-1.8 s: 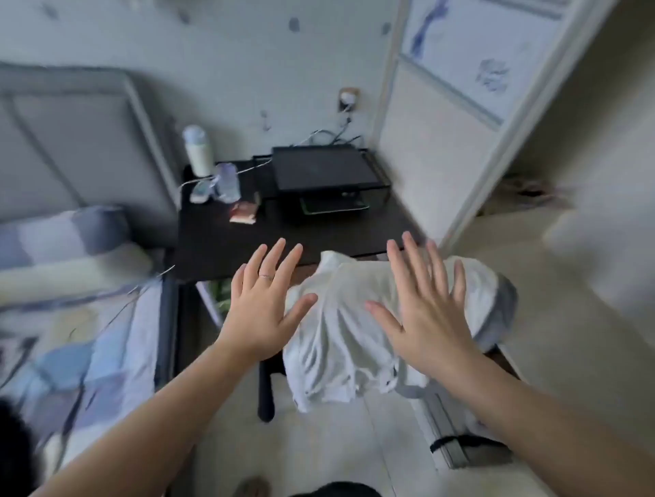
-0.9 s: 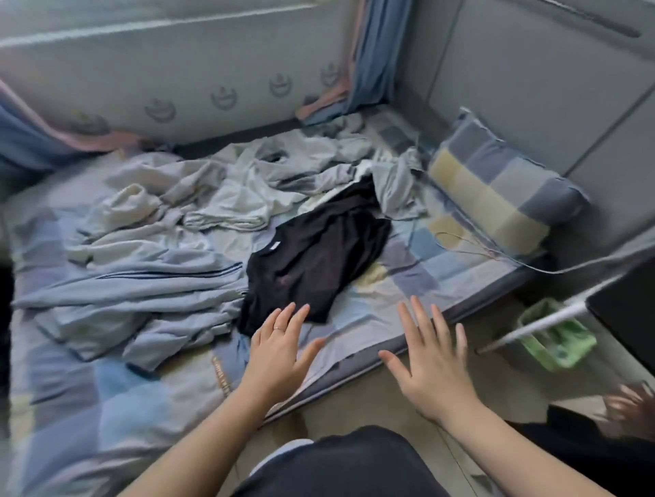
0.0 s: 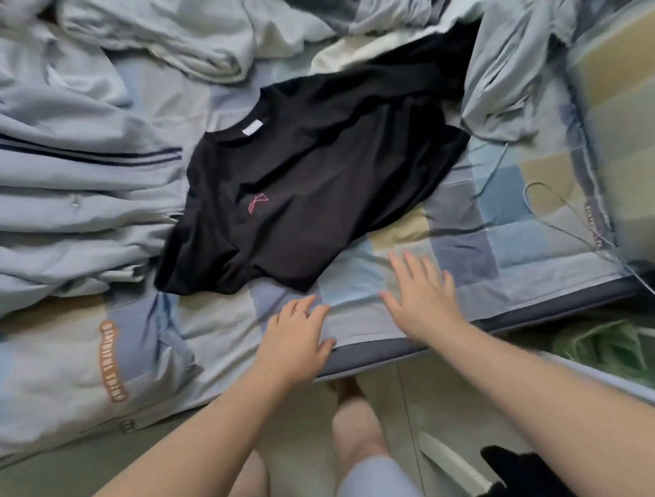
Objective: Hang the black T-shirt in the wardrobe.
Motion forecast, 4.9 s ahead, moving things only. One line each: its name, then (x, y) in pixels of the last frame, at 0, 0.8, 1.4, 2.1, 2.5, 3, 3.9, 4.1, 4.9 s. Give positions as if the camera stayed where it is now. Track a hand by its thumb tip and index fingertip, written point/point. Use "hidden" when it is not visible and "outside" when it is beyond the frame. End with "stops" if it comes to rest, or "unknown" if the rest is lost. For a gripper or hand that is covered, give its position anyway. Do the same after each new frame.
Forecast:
black T-shirt: (317, 174) (321, 171) (369, 220) (534, 219) (618, 147) (399, 326) hidden (449, 226) (325, 462)
left hand: (334, 335)/(330, 302) (334, 227)/(334, 227) (277, 186)/(290, 219) (502, 366)/(498, 375) unknown
right hand: (382, 286)/(395, 248) (385, 211)/(383, 214) (508, 118)/(514, 187) unknown

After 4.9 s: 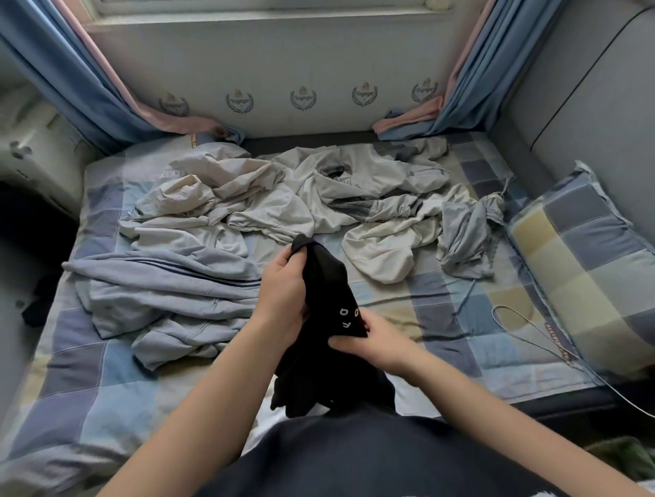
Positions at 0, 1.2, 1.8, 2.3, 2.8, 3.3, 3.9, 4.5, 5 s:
black T-shirt: (327, 333) (346, 328) (324, 336) (356, 330) (344, 340) (345, 312) (415, 306) hidden hidden
left hand: (306, 251)/(321, 247) (308, 277)/(327, 255) (306, 285)/(319, 272) (286, 302)/(292, 297) (340, 276)/(348, 274) (270, 229)/(294, 222) (403, 182)/(403, 196) unknown
right hand: (331, 343)/(333, 327) (422, 270)/(417, 275) (345, 292)/(350, 295) (431, 272)/(434, 281) (355, 297)/(366, 298) (441, 236)/(436, 233) outside unknown

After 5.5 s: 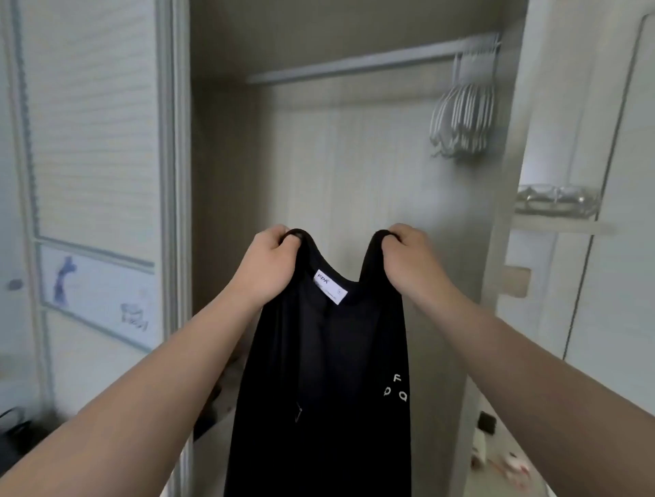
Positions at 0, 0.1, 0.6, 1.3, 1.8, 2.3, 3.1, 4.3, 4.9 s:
black T-shirt: (325, 384) (327, 340) (349, 231) (335, 216) (335, 215) (346, 220) (371, 429) hidden hidden
white wire hanger: hidden hidden hidden hidden (435, 109) (420, 79) outside hidden hidden
left hand: (292, 233)/(297, 252) (303, 204)/(305, 221) (338, 118)/(336, 125) (339, 121)/(329, 126) (341, 120)/(330, 125) (353, 123)/(348, 133) (380, 213)/(370, 217) unknown
right hand: (391, 242)/(388, 253) (390, 213)/(384, 221) (409, 133)/(400, 142) (448, 104)/(451, 93) (464, 85)/(464, 74) (437, 71)/(436, 73) outside unknown

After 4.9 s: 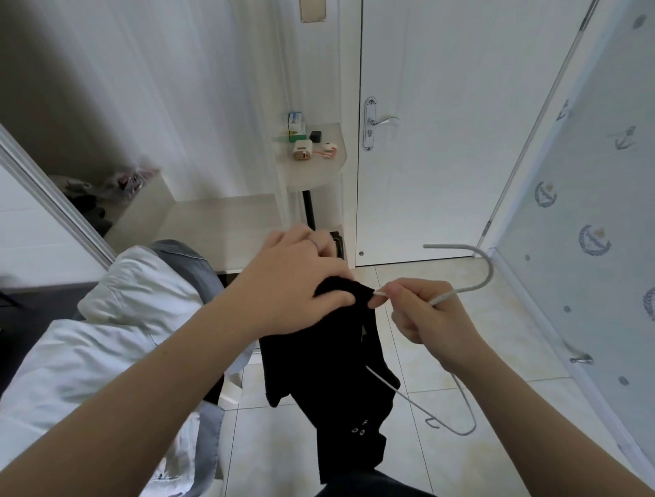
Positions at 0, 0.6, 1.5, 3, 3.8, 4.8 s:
black T-shirt: (327, 369) (326, 404) (310, 394) (307, 397) (347, 407) (327, 407)
white wire hanger: (414, 333) (405, 337) (325, 283) (307, 329) (379, 333) (378, 352)
left hand: (357, 289)/(355, 278) (356, 302)/(357, 307) (292, 299)/(296, 317) (268, 344)/(286, 336) (254, 317)/(259, 320) (255, 318)/(249, 329)
right hand: (390, 280)/(375, 305) (424, 256)/(399, 279) (357, 353)/(362, 364) (409, 324)/(409, 325) (377, 327)/(388, 352) (377, 341)/(404, 366)

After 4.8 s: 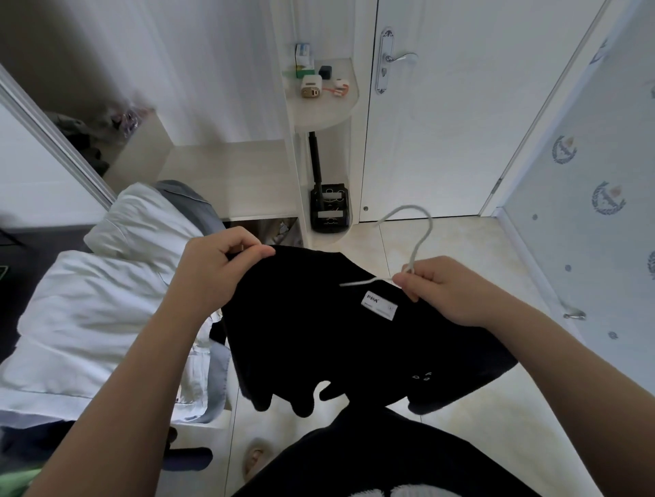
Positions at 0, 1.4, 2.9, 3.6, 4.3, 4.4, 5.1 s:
black T-shirt: (343, 333) (325, 310) (307, 195) outside outside outside outside
white wire hanger: (394, 285) (335, 218) outside outside outside outside outside
left hand: (270, 247)/(264, 257) (236, 241)/(241, 237) (170, 8)/(181, 33) outside outside outside outside
right hand: (393, 274)/(420, 299) (447, 289)/(436, 286) (378, 39)/(382, 63) outside outside outside outside

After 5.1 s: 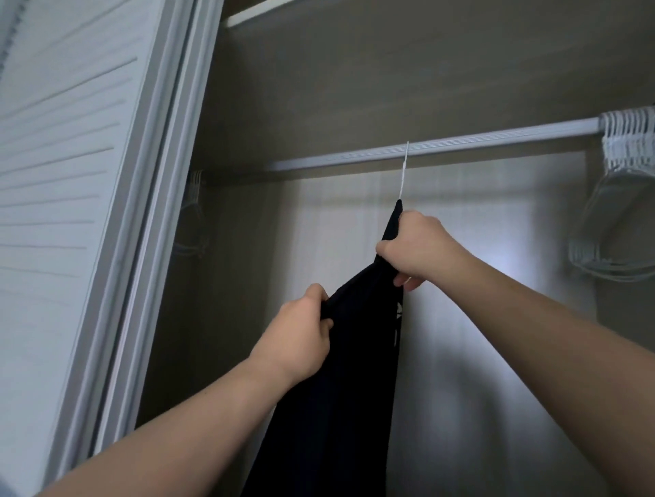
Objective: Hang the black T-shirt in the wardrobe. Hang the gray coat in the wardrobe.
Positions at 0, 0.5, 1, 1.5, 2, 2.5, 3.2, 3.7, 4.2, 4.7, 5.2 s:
black T-shirt: (343, 379) (314, 376) (225, 342) (164, 365) (194, 406) (194, 406) hidden hidden hidden hidden hidden
white wire hanger: (401, 197) (335, 206) (252, 211) (234, 216) (238, 209) hidden hidden hidden hidden hidden hidden
left hand: (327, 314)/(325, 310) (263, 333)/(262, 334) (212, 310)/(218, 307) (185, 309)/(184, 309) (152, 384)/(155, 310) unknown
right hand: (387, 245)/(394, 244) (335, 241)/(336, 251) (249, 238)/(251, 238) (221, 239)/(229, 233) (213, 308)/(224, 265) unknown

